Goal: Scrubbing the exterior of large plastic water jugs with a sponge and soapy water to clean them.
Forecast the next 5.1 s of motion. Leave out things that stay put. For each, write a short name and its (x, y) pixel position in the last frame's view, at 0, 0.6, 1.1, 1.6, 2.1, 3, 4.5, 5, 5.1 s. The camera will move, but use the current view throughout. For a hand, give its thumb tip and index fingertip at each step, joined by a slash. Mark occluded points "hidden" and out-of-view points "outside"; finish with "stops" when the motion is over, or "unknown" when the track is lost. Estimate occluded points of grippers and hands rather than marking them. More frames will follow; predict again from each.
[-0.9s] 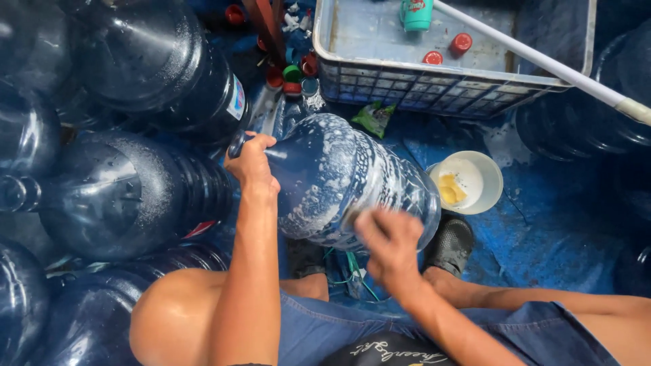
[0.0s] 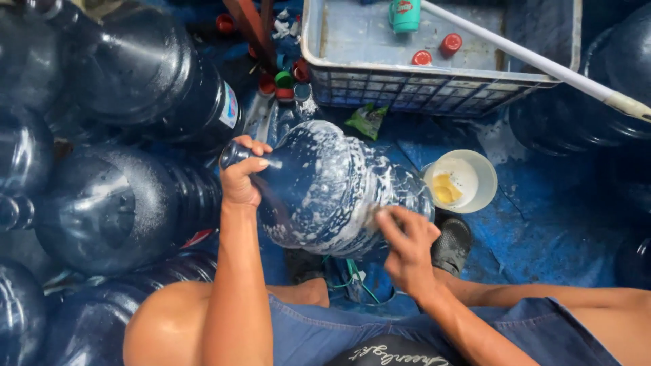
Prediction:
soapy blue water jug: (331, 189) (333, 186) (322, 195) (324, 203) (327, 206) (322, 201) (333, 182) stops
gray scrubbing sponge: (372, 220) (359, 216) (370, 188) (374, 216) (385, 189) (386, 201) (406, 154) (373, 216) (385, 187)
left hand: (270, 166)/(251, 146) (275, 133)/(254, 136) (285, 149)/(264, 143) (282, 151)/(265, 146) (284, 154)/(265, 147) (279, 154)/(257, 148) (276, 145)/(254, 139) (254, 152)/(223, 167) (266, 148)/(241, 150)
right hand: (398, 239)/(376, 216) (383, 237)/(366, 215) (390, 215)/(375, 191) (395, 247)/(375, 219) (396, 210)/(390, 183) (389, 228)/(391, 197) (407, 168)/(405, 148) (371, 236)/(382, 205) (382, 209)/(385, 179)

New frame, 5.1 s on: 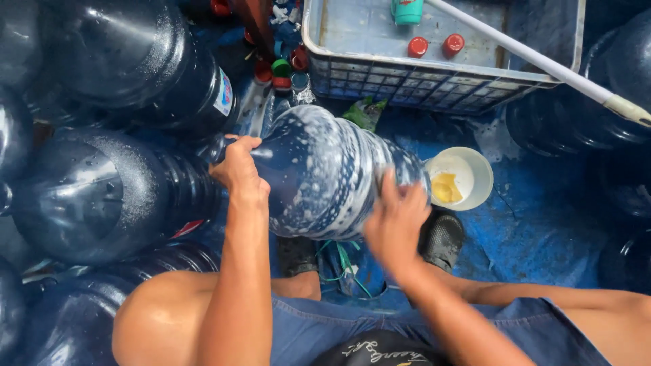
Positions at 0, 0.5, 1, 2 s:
gray scrubbing sponge: (384, 180) (452, 171) (393, 160) (366, 155)
left hand: (263, 138)/(236, 139) (284, 151)/(257, 111) (267, 135)/(243, 128) (264, 137)/(249, 136)
right hand: (380, 203)/(385, 172) (455, 178)/(463, 172) (402, 178)/(401, 153) (374, 171)/(373, 140)

